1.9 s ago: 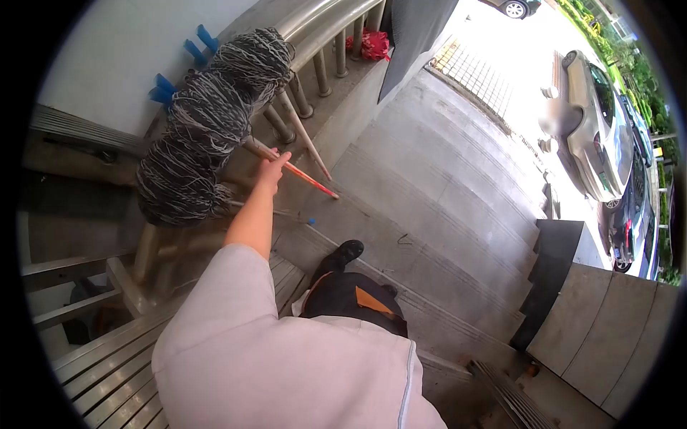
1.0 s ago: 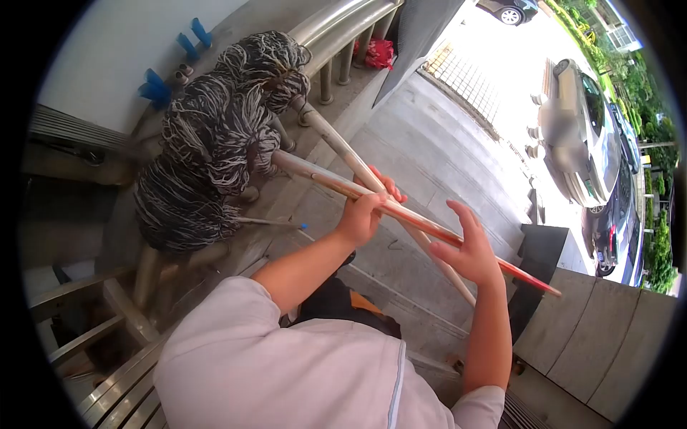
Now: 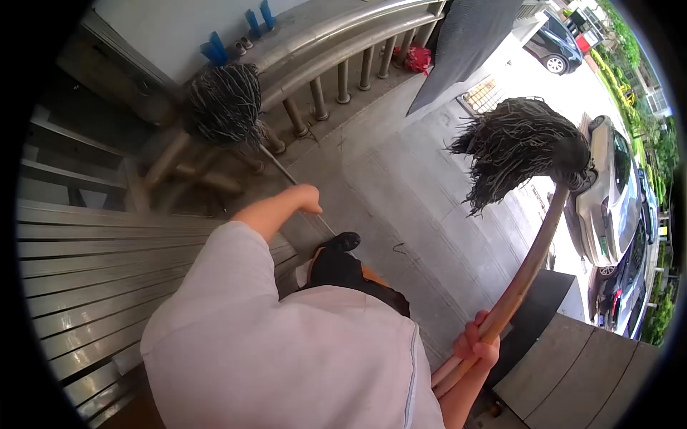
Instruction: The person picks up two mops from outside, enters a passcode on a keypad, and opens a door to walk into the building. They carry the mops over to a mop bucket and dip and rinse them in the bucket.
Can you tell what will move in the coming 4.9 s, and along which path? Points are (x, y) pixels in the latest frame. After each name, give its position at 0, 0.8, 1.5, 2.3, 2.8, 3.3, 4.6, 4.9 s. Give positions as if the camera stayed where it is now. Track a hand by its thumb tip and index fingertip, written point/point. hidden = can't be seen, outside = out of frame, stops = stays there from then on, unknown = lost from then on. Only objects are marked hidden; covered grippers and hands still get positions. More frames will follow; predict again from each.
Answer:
red-handled wooden mop: (537, 257) (385, 371) (327, 383) outside hidden hidden hidden hidden
faded red wooden mop: (391, 275) (402, 371) (341, 390) outside hidden hidden hidden hidden
metal-handled mop with blue tip: (281, 169) (390, 128) (575, 303) hidden hidden hidden hidden hidden
left hand: (320, 211)/(312, 203) (365, 125)/(356, 113) (576, 299)/(569, 296) outside outside outside unknown
right hand: (479, 345)/(482, 318) (356, 383)/(357, 382) (312, 389)/(311, 388) outside outside unknown

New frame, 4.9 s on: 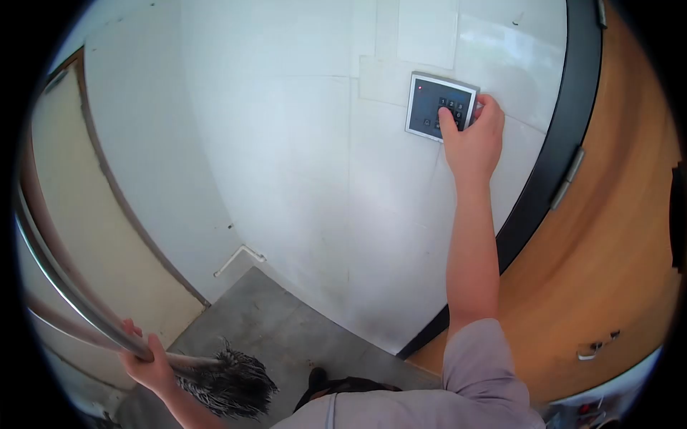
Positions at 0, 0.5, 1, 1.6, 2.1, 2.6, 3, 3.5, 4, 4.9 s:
red-handled wooden mop: (107, 322) (141, 245) (162, 211) (162, 224) hidden hidden hidden hidden hidden hidden
faded red wooden mop: (97, 341) (125, 256) (148, 222) hidden hidden hidden hidden hidden hidden hidden
metal-handled mop with blue tip: (113, 334) (135, 259) (159, 225) (154, 231) hidden hidden hidden hidden hidden hidden
wooden door with lever handle: (601, 236) (601, 236) (601, 236) (601, 236) (610, 282) (612, 340) (603, 394) hidden outside hidden
left hand: (149, 341)/(130, 324) (168, 264)/(159, 245) (190, 229)/(182, 212) (197, 244)/(184, 224) unknown
right hand: (447, 118)/(478, 103) (474, 135)/(498, 117) (481, 129)/(495, 124) (461, 114)/(482, 114) unknown

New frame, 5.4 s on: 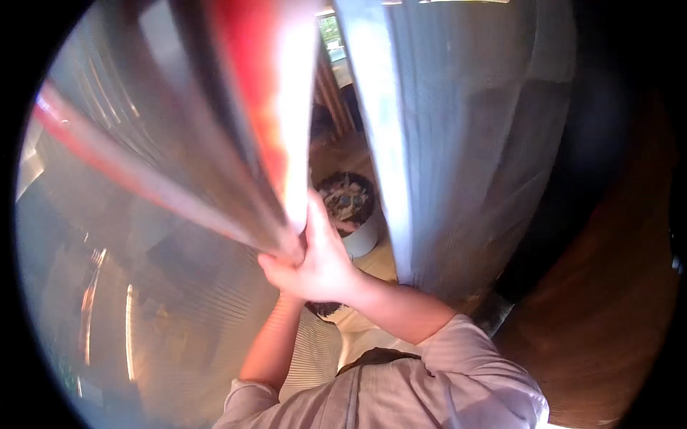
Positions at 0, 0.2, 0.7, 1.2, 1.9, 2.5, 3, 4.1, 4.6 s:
red-handled wooden mop: (288, 188) (344, 204) (434, 177) (468, 149) (517, 113) (481, 85) (473, 84) (431, 70) (429, 74)
faded red wooden mop: (220, 223) (266, 237) (361, 171) (428, 148) (496, 114) (473, 81) (469, 82) (428, 70) (424, 73)
metal-handled mop with blue tip: (252, 204) (313, 202) (407, 168) (456, 153) (509, 111) (477, 84) (471, 85) (429, 70) (426, 74)
black trash bin: hidden hidden (371, 112) (371, 112) (371, 112) (371, 112) (371, 112) (368, 127) (362, 141)
left hand: (321, 251)/(313, 233) (357, 269)/(348, 241) (409, 241)/(411, 215) (458, 233)/(464, 221) (479, 172)/(480, 169) (413, 191)/(407, 193) (403, 144)/(400, 147) (389, 114)/(385, 118) (386, 126)/(382, 128)
right hand: (271, 259)/(283, 181) (310, 253)/(330, 209) (388, 209)/(406, 182) (439, 189)/(445, 168) (480, 136)/(479, 130) (466, 97)/(468, 91) (465, 96)/(467, 92) (422, 79)/(423, 76) (419, 83)/(420, 80)

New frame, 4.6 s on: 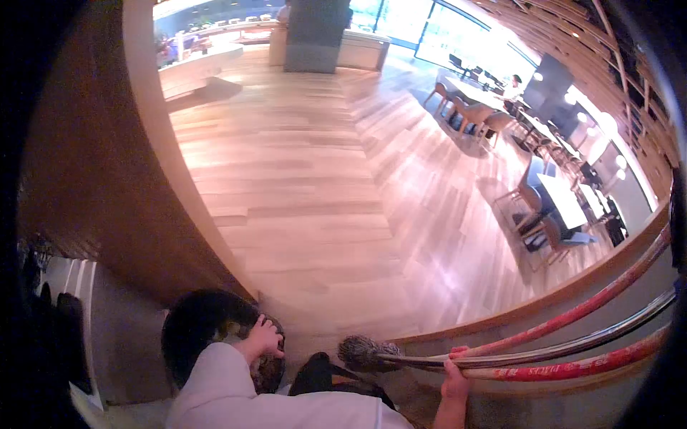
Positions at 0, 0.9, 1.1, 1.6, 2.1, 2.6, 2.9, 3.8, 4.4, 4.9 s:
red-handled wooden mop: (488, 374) (528, 245) (517, 253) outside hidden hidden hidden hidden hidden hidden
faded red wooden mop: (488, 349) (490, 219) (455, 223) (304, 311) (101, 371) hidden hidden hidden hidden hidden
metal-handled mop with blue tip: (488, 361) (519, 248) (507, 258) outside hidden hidden hidden hidden hidden hidden
left hand: (282, 355)/(280, 337) outside outside outside unknown
right hand: (446, 363)/(460, 350) (499, 284)/(496, 270) (491, 308)/(485, 287) outside unknown

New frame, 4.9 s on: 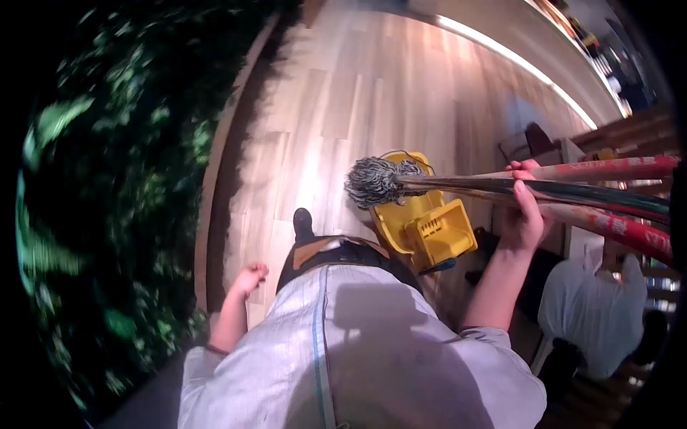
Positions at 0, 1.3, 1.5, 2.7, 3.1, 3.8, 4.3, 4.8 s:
red-handled wooden mop: (547, 210) (475, 93) (464, 84) (477, 88) (488, 101) (524, 107) (517, 70) (489, 87)
faded red wooden mop: (542, 173) (501, 121) (479, 117) (494, 116) (495, 129) (545, 114) (489, 87) (479, 110)
metal-handled mop with blue tip: (542, 191) (490, 108) (480, 103) (470, 77) (485, 85) (522, 97) (507, 51) (475, 66)
yellow mop bucket with wringer: (421, 218) (421, 218) (421, 218) (421, 218) (421, 218) (421, 218) (543, 107) (513, 124)
left hand: (267, 268)/(266, 270) (515, 19)/(557, 44) (488, 34)/(482, 50) (502, 65)/(502, 69) (523, 102)/(527, 115) (565, 95)/(555, 101) (512, 57)/(506, 64) (483, 86)/(485, 87)
right hand: (519, 184)/(521, 169) (466, 102)/(471, 107) (467, 106)/(468, 115) (471, 75)/(467, 80) (496, 27)/(481, 31) (524, 66)/(525, 62) (505, 46)/(501, 48) (474, 61)/(474, 62)

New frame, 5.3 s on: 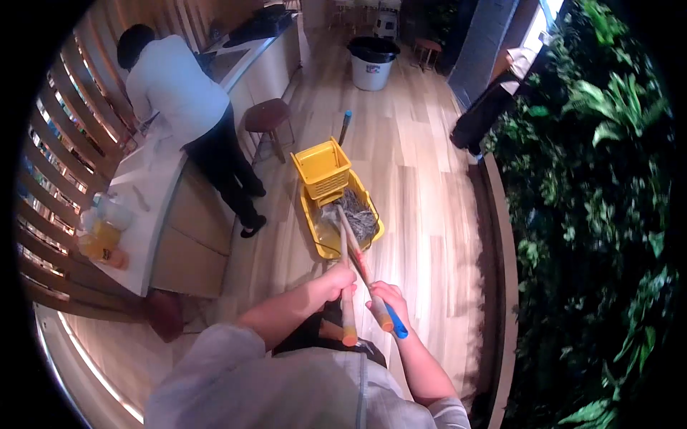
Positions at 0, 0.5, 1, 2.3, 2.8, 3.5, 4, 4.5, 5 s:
red-handled wooden mop: (359, 257) (343, 186) (341, 111) (320, 21) (336, 9) (355, 14) (357, 5) (352, 4) outside
faded red wooden mop: (346, 268) (325, 217) (316, 132) (300, 48) (323, 33) (345, 21) (350, 18) (346, 13) (329, 9)
metal-handled mop with blue tip: (380, 298) (368, 225) (347, 125) (320, 27) (343, 9) (365, 15) (361, 6) (355, 5) outside
yellow mop bucket with wringer: (336, 198) (332, 166) (320, 126) (319, 66) (325, 51) (323, 46) (316, 42) (309, 41) (304, 38)
left hand: (354, 277)/(355, 266) (329, 211)/(329, 204) (323, 133)/(322, 129) (305, 41)/(304, 42) (327, 15)/(327, 17) (343, 7)/(342, 8) (352, 6)/(352, 8) (351, 2)/(349, 3) (333, 3)/(332, 3)
right hand: (368, 303)/(375, 292) (360, 227)/(359, 215) (344, 141)/(337, 129) (317, 28)/(316, 25) (339, 11)/(339, 10) (369, 13)/(374, 12) (366, 4)/(370, 4) (361, 4)/(363, 3) outside

